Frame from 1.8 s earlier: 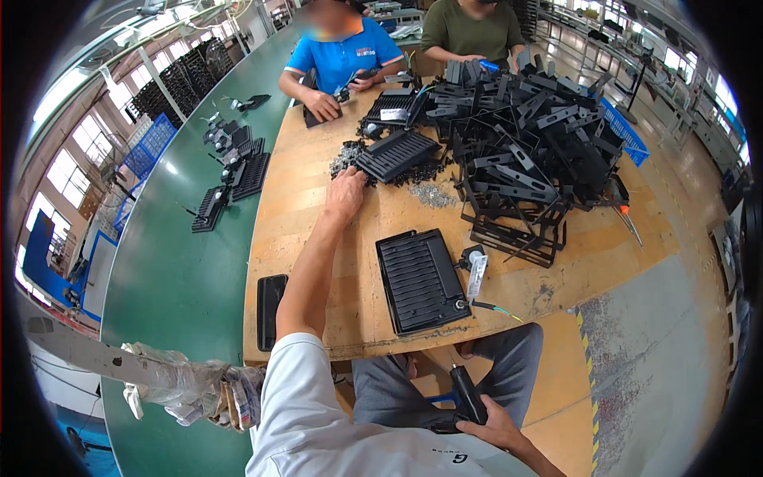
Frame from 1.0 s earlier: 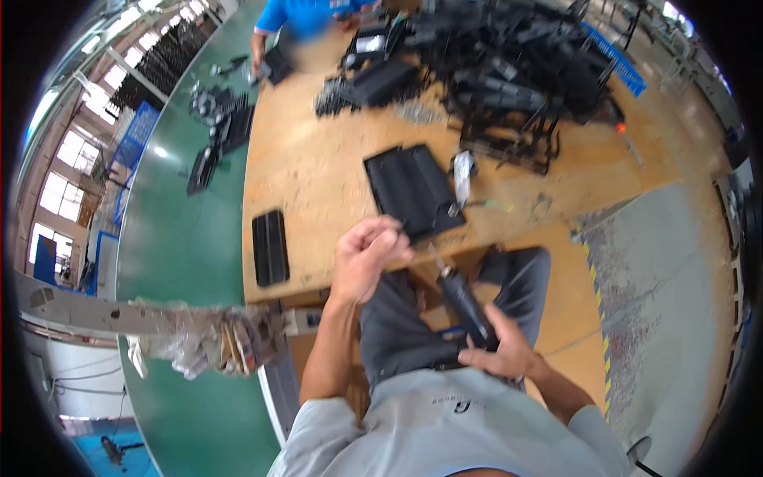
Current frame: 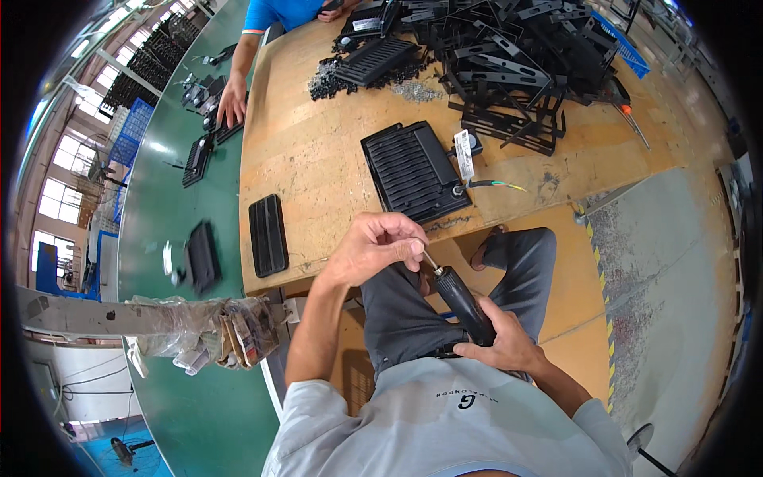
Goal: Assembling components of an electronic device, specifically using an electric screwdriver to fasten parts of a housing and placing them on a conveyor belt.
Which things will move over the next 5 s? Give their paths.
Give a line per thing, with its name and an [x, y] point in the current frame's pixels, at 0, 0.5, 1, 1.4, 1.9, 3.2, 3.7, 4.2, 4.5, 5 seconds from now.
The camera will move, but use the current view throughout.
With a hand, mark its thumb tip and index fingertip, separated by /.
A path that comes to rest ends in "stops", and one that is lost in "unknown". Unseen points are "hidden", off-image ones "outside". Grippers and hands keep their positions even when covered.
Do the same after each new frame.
black electric screwdriver: [464, 305] [467, 294] [475, 313] [481, 308] [479, 302] [479, 285] [472, 284] stops
small screw: [423, 252] [433, 235] [437, 255] [445, 249] [444, 238] [449, 220] stops
left hand: [420, 246]/[422, 243] [429, 231]/[438, 224] [403, 102]/[403, 95] [405, 95]/[404, 90] [376, 90]/[369, 89] [436, 176]/[438, 171] [436, 206]/[435, 202] [436, 211]/[435, 209] [435, 211]/[438, 208] [435, 215]/[447, 205]
right hand: [456, 352]/[465, 307] [456, 348]/[462, 302] [467, 357]/[475, 319] [473, 351]/[481, 309] [468, 346]/[474, 314] [469, 326]/[473, 293] [460, 327]/[469, 299] [459, 327]/[469, 303] [458, 328]/[466, 296] [463, 327]/[464, 294]

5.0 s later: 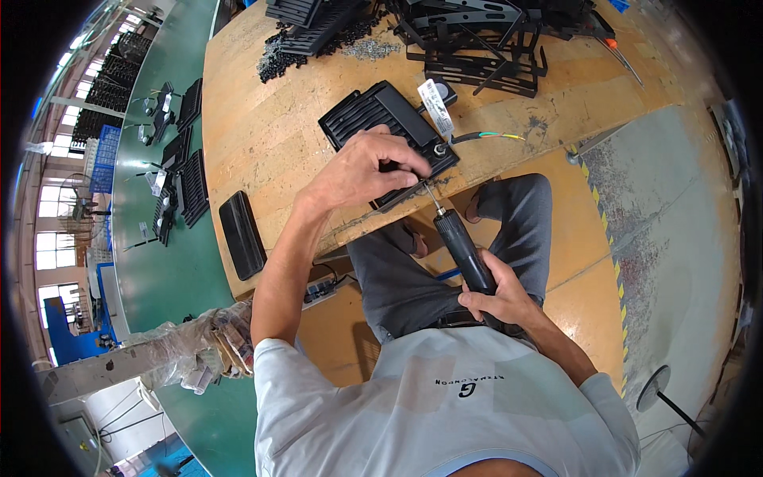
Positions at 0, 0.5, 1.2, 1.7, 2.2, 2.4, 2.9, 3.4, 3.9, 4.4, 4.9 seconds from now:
black electric screwdriver: [465, 253] [468, 250] [484, 250] [486, 250] [529, 229] [526, 256] [446, 285] [407, 309] [405, 315] [423, 304] [410, 301]
black ribbed floodlight housing: [387, 142] [387, 142] [383, 140] [380, 138] [384, 135] [376, 145] outside outside outside hidden hidden
black ribbed floodlight housing: [194, 334] [194, 334] [194, 334] [194, 334] [194, 334] [194, 334] [194, 334] [194, 334] [194, 334] [194, 334] [251, 388]
left hand: [411, 182]/[422, 169] [416, 153]/[432, 126] [420, 155]/[441, 133] [424, 158]/[443, 135] [475, 154]/[463, 141] [471, 150]/[449, 143] [237, 427]/[241, 423] [287, 423]/[285, 425] outside [226, 362]/[204, 369] [280, 405]/[253, 405]
right hand: [460, 299]/[458, 261] [460, 297]/[460, 264] [482, 297]/[480, 266] [485, 299]/[476, 262] [534, 271]/[539, 223] [530, 289]/[534, 247] [474, 308]/[453, 288] [432, 329]/[410, 300] [430, 329]/[409, 312] [447, 330]/[433, 300] [428, 317]/[415, 294]

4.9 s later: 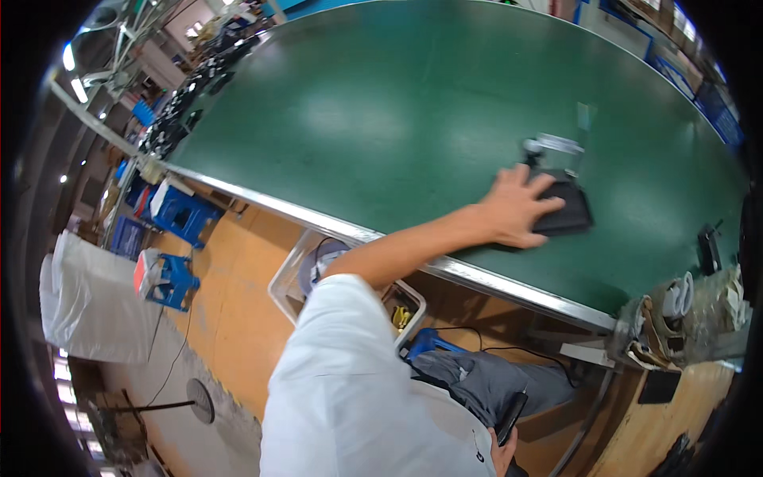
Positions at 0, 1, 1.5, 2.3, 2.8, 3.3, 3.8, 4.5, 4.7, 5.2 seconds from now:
black electric screwdriver: [510, 416] [500, 423] [496, 435] [489, 450] [491, 452] [494, 449] [484, 462] [488, 460] [488, 460] [483, 465]
black ribbed floodlight housing: [696, 310] [696, 310] [696, 310] [684, 297] [681, 291] [720, 330] outside outside stops
left hand: [536, 239]/[554, 202] [594, 393]/[611, 399] unknown
right hand: [493, 427]/[508, 417] [476, 432]/[492, 424] [475, 447]/[489, 443] [477, 452]/[478, 451] [481, 448]/[478, 448] [483, 446]/[482, 447] [475, 458]/[469, 455] [482, 456]/[480, 454] [483, 457]/[478, 456] [477, 462]/[473, 462]

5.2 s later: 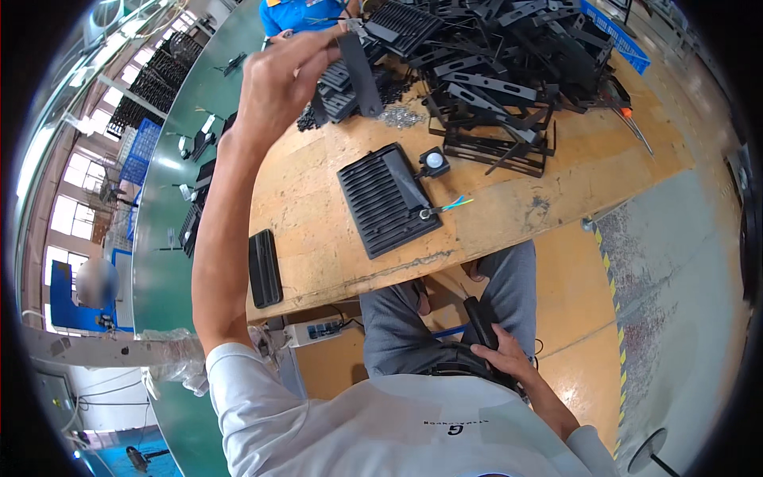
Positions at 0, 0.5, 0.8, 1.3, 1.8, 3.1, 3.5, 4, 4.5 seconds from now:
black electric screwdriver: [480, 324] [478, 326] [481, 324] [481, 325] [485, 321] [472, 343] [447, 334] [445, 345] [457, 340]
black ribbed floodlight housing: [389, 199] [389, 199] [389, 199] [408, 203] stops
black U-shaped metal bracket: [355, 69] [336, 202] [351, 212] [369, 214] stops
small screw: hidden hidden hidden hidden hidden hidden [400, 273] [395, 293] hidden
left hand: [325, 49]/[341, 29] [329, 168]/[330, 155] [344, 184]/[344, 166] [373, 174]/[365, 165] [315, 129]/[314, 125] [370, 240]/[370, 233] [391, 269]/[397, 263] [393, 288]/[395, 285] [413, 278]/[419, 275]
right hand: [473, 347]/[486, 330] [470, 350]/[482, 332] [472, 349]/[484, 333] [471, 348]/[483, 333] [476, 346]/[491, 328] [465, 387]/[473, 337] [440, 379]/[450, 329] [448, 386]/[432, 353] [449, 386]/[456, 339]

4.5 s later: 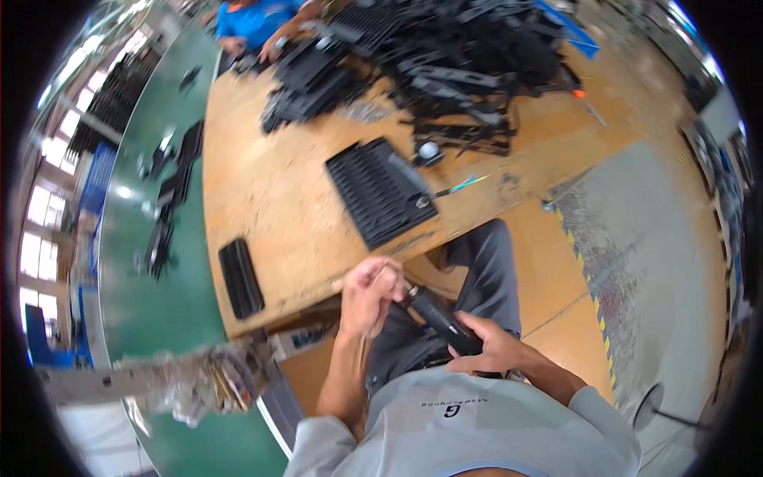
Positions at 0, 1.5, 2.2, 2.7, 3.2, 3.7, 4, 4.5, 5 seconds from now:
black electric screwdriver: [445, 322] [453, 309] [462, 300] [451, 292] [444, 289] [441, 290] [440, 291] [436, 292] [434, 292]
black U-shaped metal bracket: [346, 206] [346, 206] [332, 195] [331, 193] [329, 192] [326, 201] [324, 203] stops
small screw: hidden [408, 251] [422, 236] [409, 233] [404, 228] [402, 229] stops
left hand: [392, 266]/[397, 264] [340, 115]/[342, 113] [387, 201]/[387, 194] [387, 199]/[387, 194] [389, 206]/[388, 200] [392, 223]/[392, 216] [392, 222]/[392, 215] [386, 224]/[388, 218] [389, 237]/[387, 226]
right hand: [448, 368]/[443, 322] [448, 350]/[455, 320] [456, 337]/[460, 314] [446, 332]/[448, 306] [439, 329]/[441, 303] [434, 330]/[438, 304] [433, 330]/[437, 304] [430, 332]/[431, 304] [428, 333]/[430, 304]

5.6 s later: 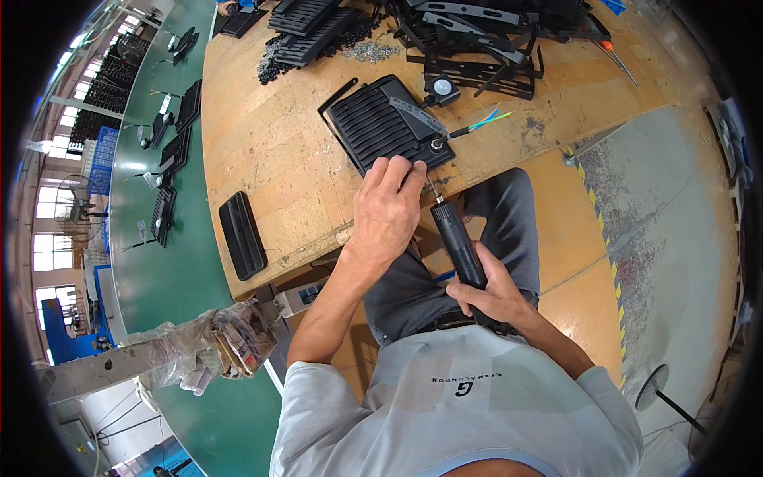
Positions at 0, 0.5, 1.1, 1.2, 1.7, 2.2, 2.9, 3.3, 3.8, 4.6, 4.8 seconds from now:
black electric screwdriver: [459, 246] [457, 244] [462, 244] [463, 244] [467, 244] [467, 240] [493, 271] [487, 264] [488, 273] stops
black ribbed floodlight housing: [389, 131] [390, 130] [390, 129] [389, 129] [388, 130] [387, 128] [347, 144] [340, 140] [396, 152] stops
black U-shaped metal bracket: [342, 145] [339, 143] [340, 144] [339, 144] [340, 147] [340, 149] [311, 116] [326, 105] [440, 128] stops
left hand: [411, 180]/[421, 167] [413, 177]/[410, 172] [401, 186]/[403, 164] [401, 186]/[402, 165] [401, 188]/[404, 168] [397, 186]/[403, 167] [262, 192]/[252, 153] [293, 167]/[286, 161] [304, 104]/[313, 93] [272, 86]/[274, 81] [275, 89]/[276, 86]
right hand: [447, 287]/[449, 254] [447, 285]/[448, 256] [454, 285]/[454, 254] [454, 285]/[456, 254] [462, 282]/[456, 251] [460, 281]/[454, 249] [484, 315]/[493, 281] [480, 303]/[485, 273] [488, 314]/[482, 281] [477, 307]/[481, 278] [477, 313]/[479, 279]

